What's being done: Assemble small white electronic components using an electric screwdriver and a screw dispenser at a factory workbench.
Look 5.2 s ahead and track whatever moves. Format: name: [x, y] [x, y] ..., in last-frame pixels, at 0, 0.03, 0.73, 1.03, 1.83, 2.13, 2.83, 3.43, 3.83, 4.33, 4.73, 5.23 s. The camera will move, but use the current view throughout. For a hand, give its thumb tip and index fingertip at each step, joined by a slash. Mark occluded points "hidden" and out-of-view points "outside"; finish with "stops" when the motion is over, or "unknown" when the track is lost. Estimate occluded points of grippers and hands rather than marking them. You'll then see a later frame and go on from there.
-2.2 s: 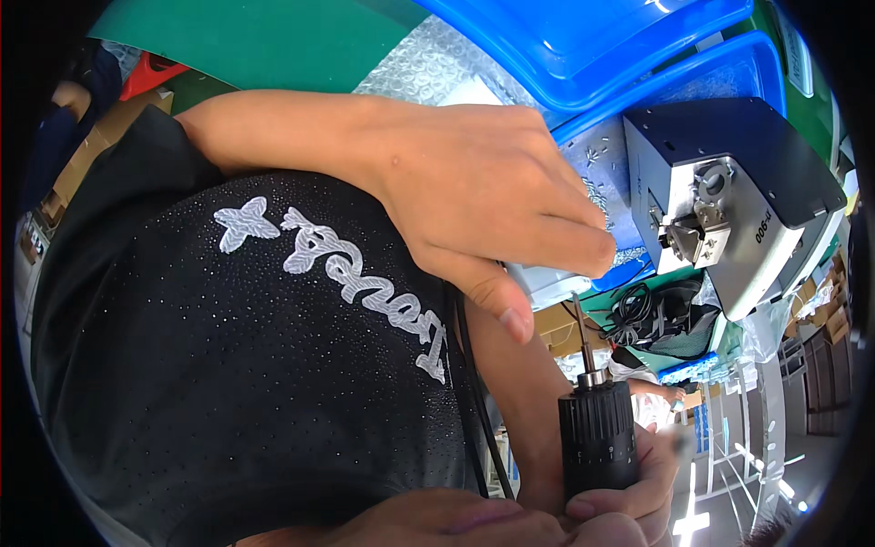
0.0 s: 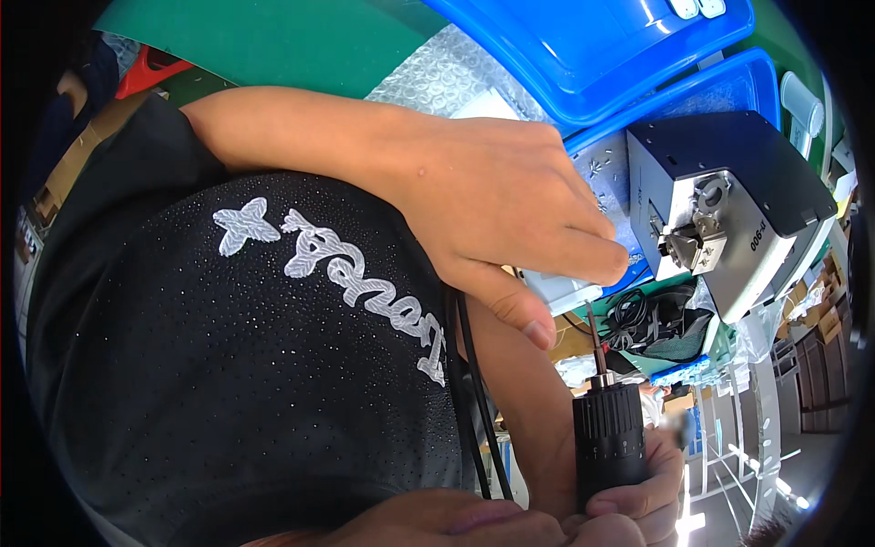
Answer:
black electric screwdriver: [610, 440] [610, 440] [607, 447] [603, 430] [590, 445] [637, 444] [618, 457] [620, 447] [600, 438] [630, 306] outside hidden
pale blue handheld fan: [550, 278] [550, 278] [550, 280] [555, 269] [566, 274] [564, 273] [540, 295] [541, 299] [508, 301] hidden hidden hidden
small white end cap: [571, 298] [572, 299] [571, 302] [579, 288] [586, 293] [584, 292] [562, 311] [567, 310] [526, 320] hidden hidden hidden
left hand: [521, 346]/[580, 266] [521, 346]/[580, 266] [516, 349]/[579, 269] [529, 337]/[582, 257] [542, 342]/[595, 263] [540, 339]/[596, 264] [524, 357]/[574, 272] [530, 360]/[578, 271] [490, 333]/[548, 291] unknown
right hand: outside outside outside outside outside outside outside outside outside/[626, 538] [611, 230]/[669, 257] outside unknown

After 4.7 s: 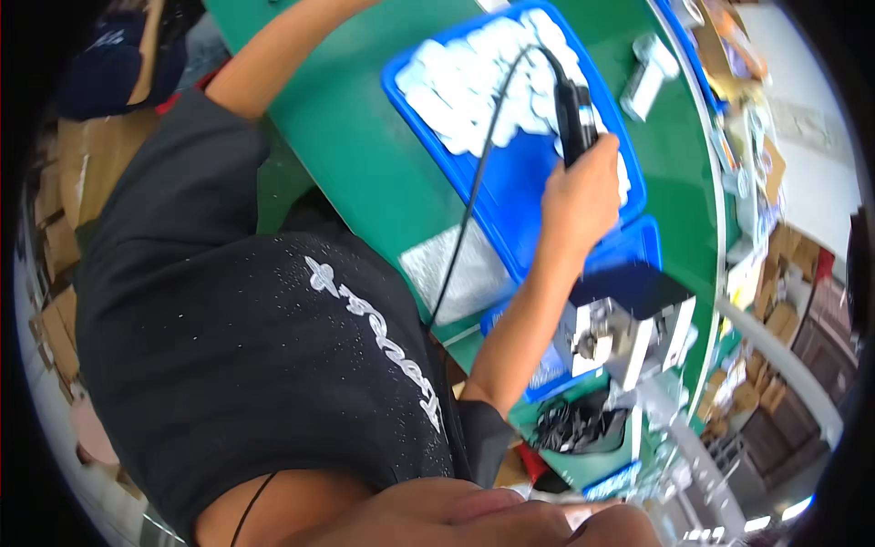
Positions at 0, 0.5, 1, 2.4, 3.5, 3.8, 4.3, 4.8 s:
black electric screwdriver: [577, 137] [624, 162] [584, 295] [555, 450] [572, 459] [563, 478] [569, 445] [567, 444]
pale blue handheld fan: hidden outside [510, 259] [506, 362] [512, 365] [510, 362] [506, 367] [505, 368]
small white end cap: hidden [571, 140] [521, 281] [520, 372] stops
left hand: outside outside [484, 314]/[557, 250] [493, 394]/[532, 350] [500, 393]/[536, 351] [498, 393]/[534, 349] [493, 394]/[531, 350] [493, 395]/[526, 352]
right hand: [564, 161]/[597, 151] [571, 141]/[620, 141] [505, 287]/[575, 251] [617, 520]/[594, 511] [619, 517]/[642, 482] [608, 532]/[588, 528] [637, 493]/[604, 496] [624, 507]/[596, 504]

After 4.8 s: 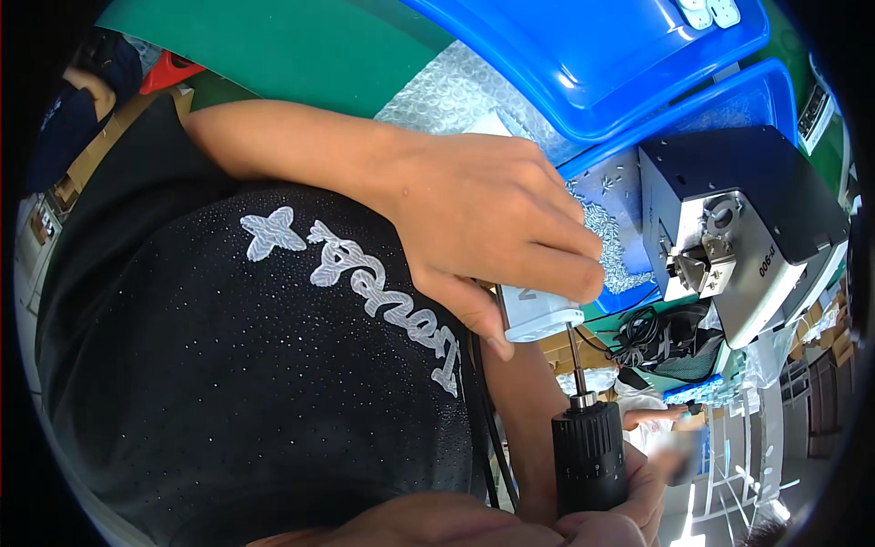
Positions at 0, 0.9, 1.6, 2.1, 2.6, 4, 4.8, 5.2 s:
black electric screwdriver: [591, 459] outside [773, 90] [742, 281] [672, 357] [731, 400] [643, 412] [635, 417]
pale blue handheld fan: [533, 299] hidden [816, 143] stops
pale blue handheld fan: hidden hidden hidden [583, 196] [581, 282] [584, 262] [588, 279] [580, 297]
small white end cap: hidden hidden [679, 38] [622, 258] [605, 345] [612, 295] [612, 300] [604, 310]
right hand: outside [559, 11]/outside unknown

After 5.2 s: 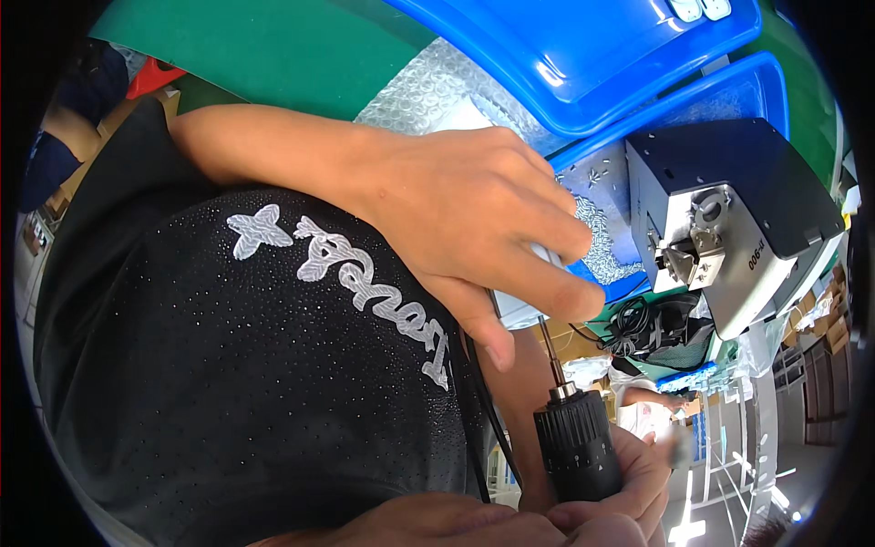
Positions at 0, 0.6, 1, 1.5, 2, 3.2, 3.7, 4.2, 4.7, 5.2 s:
black electric screwdriver: [578, 449] [725, 414] [571, 469] [589, 454] [587, 457] outside [755, 87] [645, 326] [724, 379] [610, 438]
pale blue handheld fan: [517, 297] [524, 273] [526, 273] [528, 286] [524, 296] hidden hidden hidden hidden hidden
pale blue handheld fan: hidden hidden hidden hidden hidden hidden hidden [538, 251] [568, 247] [569, 251]
small white end cap: [528, 317] [546, 309] [545, 306] [545, 311] [536, 317] hidden hidden hidden hidden hidden
small white end cap: hidden hidden hidden hidden hidden hidden [629, 17] [532, 276] [579, 256] [585, 266]
left hand: [488, 367]/[562, 293] [492, 361]/[573, 274] [490, 359]/[575, 270] [486, 366]/[567, 279] [485, 370]/[561, 279] unknown
right hand: outside [696, 542]/[773, 415] outside outside outside outside unknown

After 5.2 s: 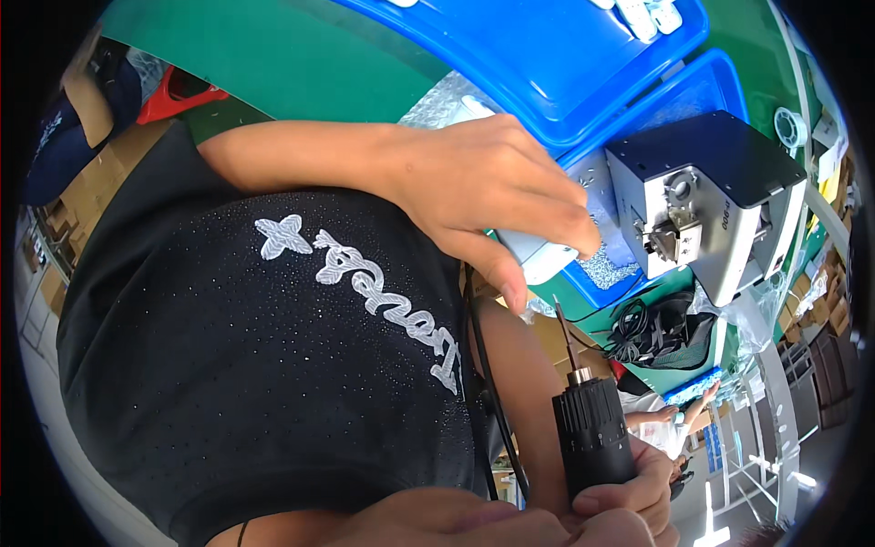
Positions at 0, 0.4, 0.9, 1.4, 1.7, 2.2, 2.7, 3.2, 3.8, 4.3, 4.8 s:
black electric screwdriver: [593, 440] [593, 415] [597, 403] [694, 387] [598, 421] [586, 408] [674, 404] [586, 441] [575, 419] [582, 415] [728, 273]
pale blue handheld fan: [526, 245] [527, 261] [537, 257] [532, 252] [538, 250] [535, 256] [534, 256] [538, 254] [534, 262] [537, 262] outside
left hand: [503, 319]/[574, 245] [500, 333]/[567, 252] [509, 330]/[571, 248] [504, 326]/[574, 242] [504, 326]/[576, 241] [502, 331]/[575, 245] [498, 332]/[576, 245] [500, 323]/[576, 239] [497, 332]/[572, 244] [500, 336]/[573, 252] [667, 30]/[706, 0]
right hand: outside outside/[612, 546] outside/[645, 515] [679, 512]/[738, 408] outside/[613, 546] outside/[613, 532] [676, 519]/[717, 451] outside/[596, 537] outside/[579, 529] outside [733, 197]/[761, 187]

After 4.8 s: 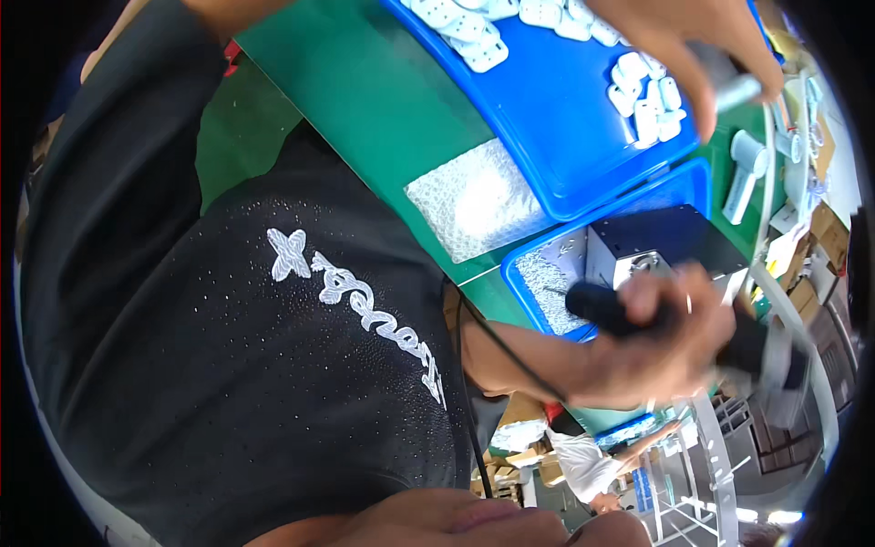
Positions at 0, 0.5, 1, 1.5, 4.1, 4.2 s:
black electric screwdriver: [684, 328] [660, 93] [659, 144] [635, 308] [661, 383] [658, 388]
pale blue handheld fan: [733, 93] hidden outside outside hidden hidden
pale blue handheld fan: hidden outside outside [481, 132] [501, 290] [501, 290]
small white end cap: hidden hidden [597, 122] [560, 297] [528, 313] [528, 314]
left hand: [675, 118]/[718, 97] outside outside [448, 204]/[535, 120] [494, 347]/[542, 299] [493, 346]/[543, 299]
right hand: [698, 271]/[721, 260] [622, 86]/[674, 86] [605, 88]/[674, 79] [583, 311]/[652, 219] [653, 490]/[685, 411] [664, 480]/[689, 400]

